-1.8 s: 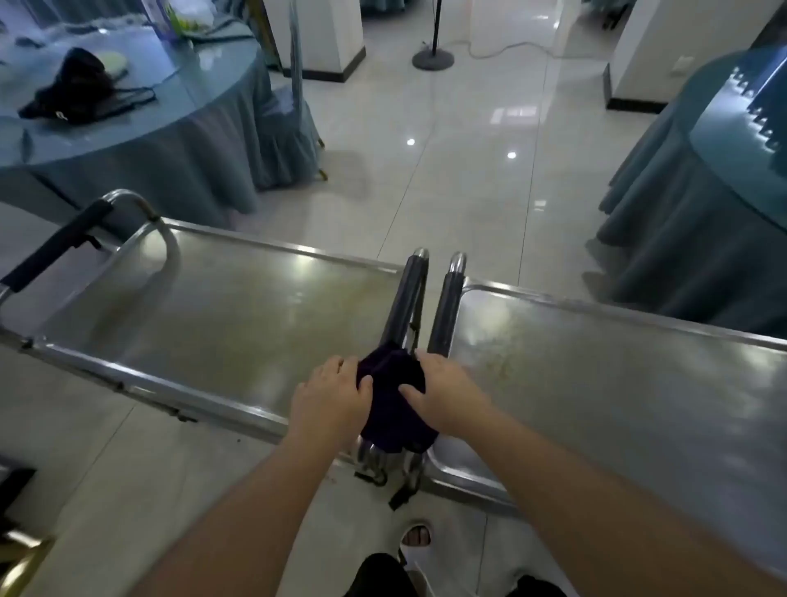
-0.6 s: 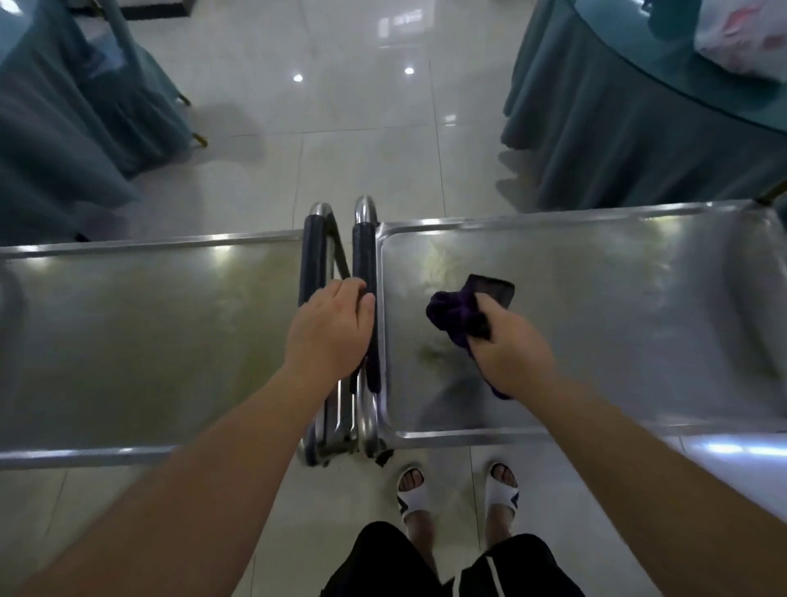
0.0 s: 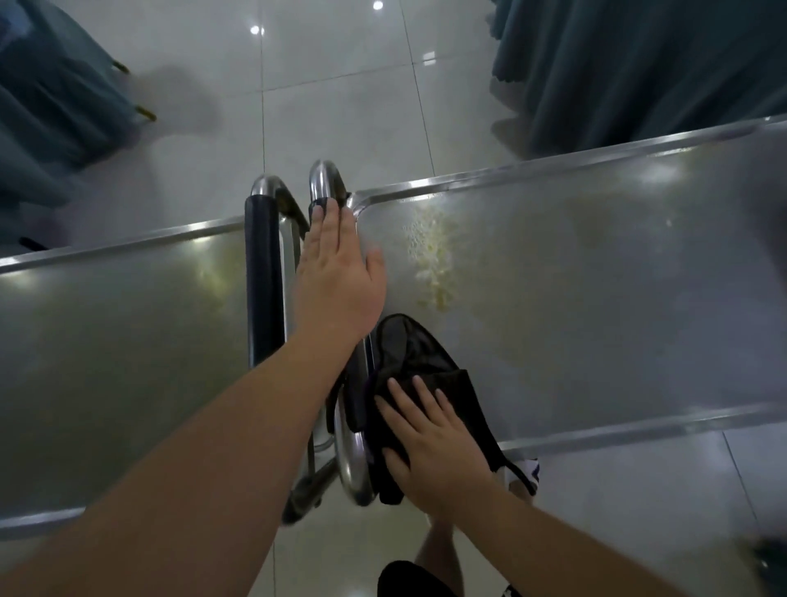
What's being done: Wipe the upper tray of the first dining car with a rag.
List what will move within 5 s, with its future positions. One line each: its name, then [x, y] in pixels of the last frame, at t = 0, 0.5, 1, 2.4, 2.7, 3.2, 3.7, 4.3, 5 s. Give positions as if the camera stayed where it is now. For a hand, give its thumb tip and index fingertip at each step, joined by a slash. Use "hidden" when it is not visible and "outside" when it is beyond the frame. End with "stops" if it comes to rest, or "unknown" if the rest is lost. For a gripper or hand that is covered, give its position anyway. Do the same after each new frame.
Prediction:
dark purple-black rag: [424, 404] [401, 261] [404, 227] [442, 305] [537, 396] [499, 201] [555, 325] [562, 192] [656, 375]
right hand: [384, 443]/[378, 394] [351, 296]/[361, 245] [358, 240]/[363, 206] [405, 339]/[402, 295] [500, 442]/[490, 387] [462, 216]/[463, 178] [517, 356]/[514, 306] [524, 207]/[527, 173] [616, 409]/[608, 360]

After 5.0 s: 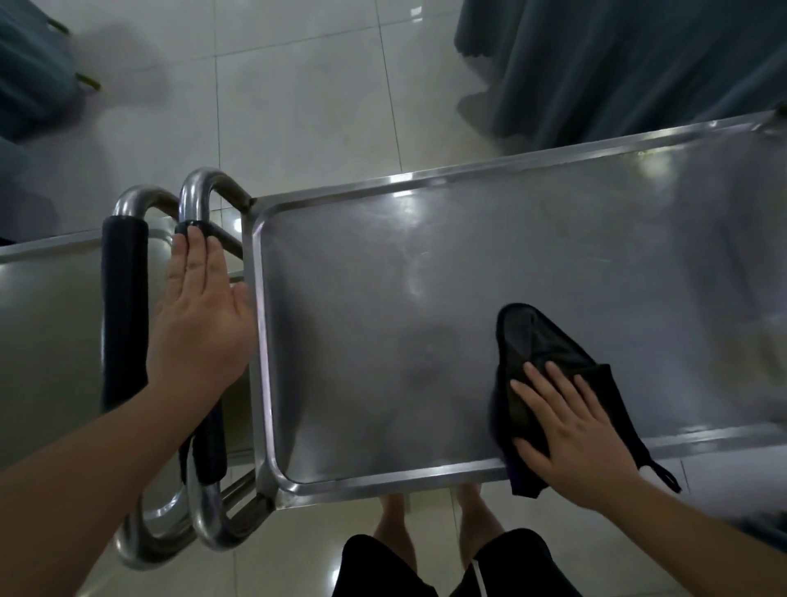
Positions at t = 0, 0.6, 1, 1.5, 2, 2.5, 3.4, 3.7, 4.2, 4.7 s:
dark purple-black rag: [559, 404] [529, 202] [582, 380] [323, 442] [492, 356] [329, 344] [410, 262] [290, 319] [491, 195] [281, 256]
right hand: [516, 439]/[517, 385] [484, 207]/[501, 155] [541, 402]/[558, 342] [277, 466]/[295, 404] [451, 366]/[468, 322] [280, 341]/[328, 302] [378, 247]/[429, 231] [244, 350]/[240, 294] [461, 171]/[510, 161] [246, 280]/[246, 230]

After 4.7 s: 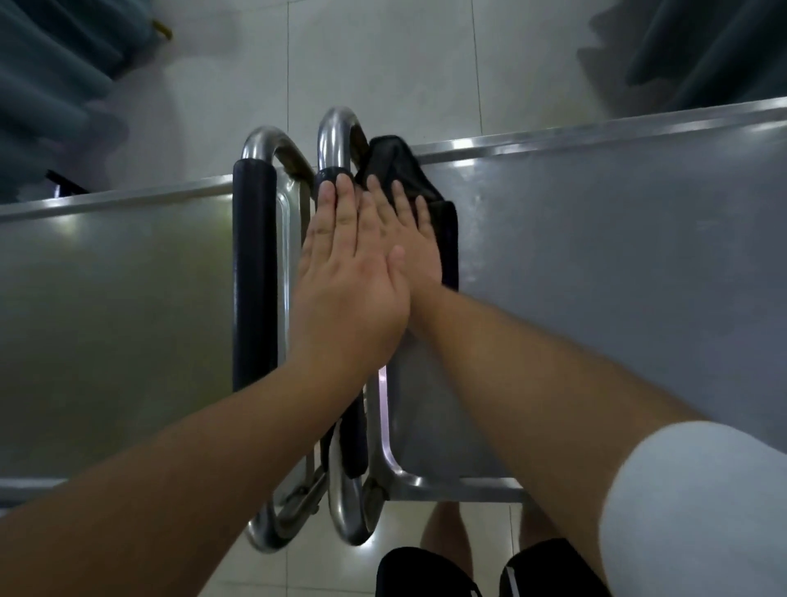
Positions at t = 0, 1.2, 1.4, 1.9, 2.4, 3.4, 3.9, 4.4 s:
dark purple-black rag: [403, 219] [658, 431] [696, 433] outside outside outside [691, 198] outside
left hand: [392, 240]/[357, 182] [443, 288]/[444, 240] [495, 306]/[488, 260] [692, 368]/[653, 321] [672, 323]/[640, 282] [660, 327]/[624, 281] [654, 328]/[614, 281] [661, 331]/[617, 285]
right hand: [362, 245]/[368, 186] [595, 444]/[604, 380] [632, 443]/[639, 379] outside outside outside [649, 221]/[654, 161] outside

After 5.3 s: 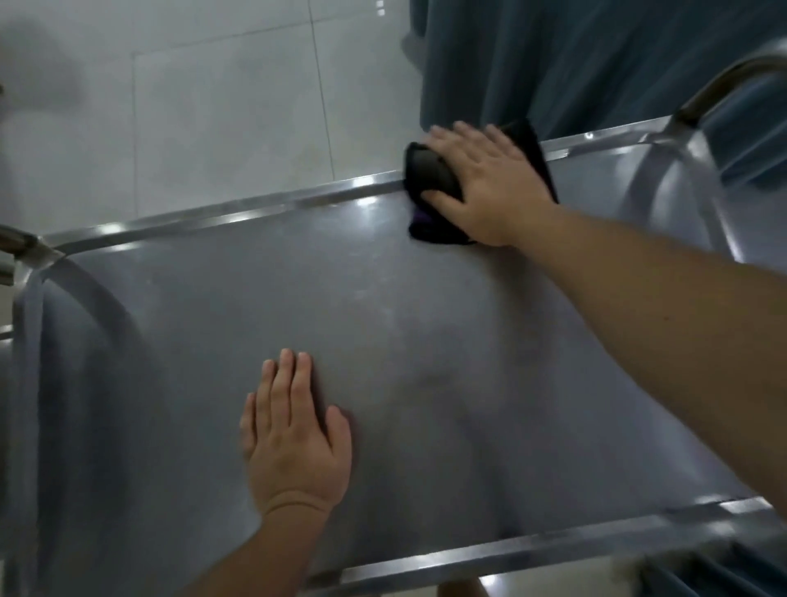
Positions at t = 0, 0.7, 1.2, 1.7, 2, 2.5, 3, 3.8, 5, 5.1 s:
dark purple-black rag: [473, 182] [706, 307] [696, 407] [657, 215] [709, 477] [551, 228] [572, 452] [451, 283] [352, 237] [339, 276]
left hand: [327, 408]/[294, 358] [329, 413]/[295, 360] [331, 414]/[294, 360] [329, 416]/[297, 361] [331, 415]/[299, 361] [335, 411]/[295, 360] [335, 411]/[296, 359] [331, 406]/[298, 357] [188, 406]/[174, 351] [189, 406]/[176, 352]
right hand: [428, 195]/[431, 141] [652, 303]/[703, 264] [637, 427]/[672, 363] [596, 230]/[621, 177] [656, 510]/[673, 432] [503, 253]/[514, 193] [525, 482]/[529, 403] [405, 308]/[423, 247] [301, 233]/[333, 178] [293, 294]/[323, 233]

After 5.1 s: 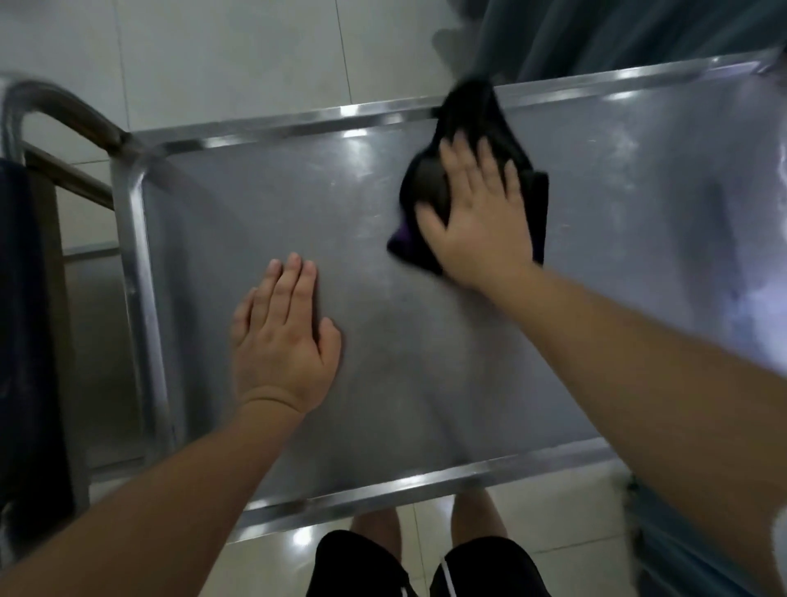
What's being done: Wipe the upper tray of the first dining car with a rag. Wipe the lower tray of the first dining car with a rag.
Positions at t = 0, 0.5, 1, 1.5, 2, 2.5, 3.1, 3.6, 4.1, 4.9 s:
dark purple-black rag: [470, 191] [439, 315] [390, 264] [417, 456] outside outside [369, 594] [322, 452] [281, 403] [399, 383]
left hand: [321, 317]/[299, 264] [325, 320]/[304, 265] [314, 317]/[305, 278] [314, 331]/[303, 281] outside/[362, 546] outside outside/[258, 581] [259, 479]/[244, 466] [247, 443]/[254, 442] [252, 449]/[257, 462]
right hand: [424, 207]/[450, 147] [404, 350]/[390, 286] [339, 292]/[357, 228] [376, 517]/[379, 448] outside outside outside/[363, 556] [305, 458]/[321, 423] [249, 416]/[250, 387] [365, 385]/[385, 361]

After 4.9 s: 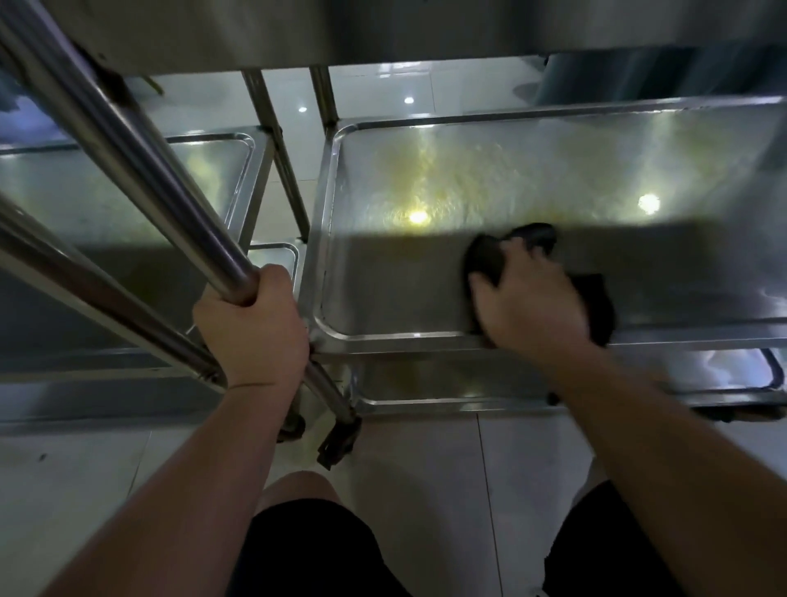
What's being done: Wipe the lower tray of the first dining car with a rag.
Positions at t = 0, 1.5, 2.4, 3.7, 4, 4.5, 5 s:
dark purple-black rag: [531, 289] [360, 224] [346, 249] [660, 335] outside outside outside
left hand: [279, 270]/[279, 299] [279, 274]/[277, 307] [280, 271]/[271, 306] [550, 391]/[547, 333] [654, 389]/[657, 317] [763, 380]/[775, 293] [784, 394]/[786, 295]
right hand: [476, 278]/[506, 262] [315, 210]/[334, 189] [298, 242]/[317, 209] [616, 340]/[597, 293] [748, 325]/[726, 284] outside outside

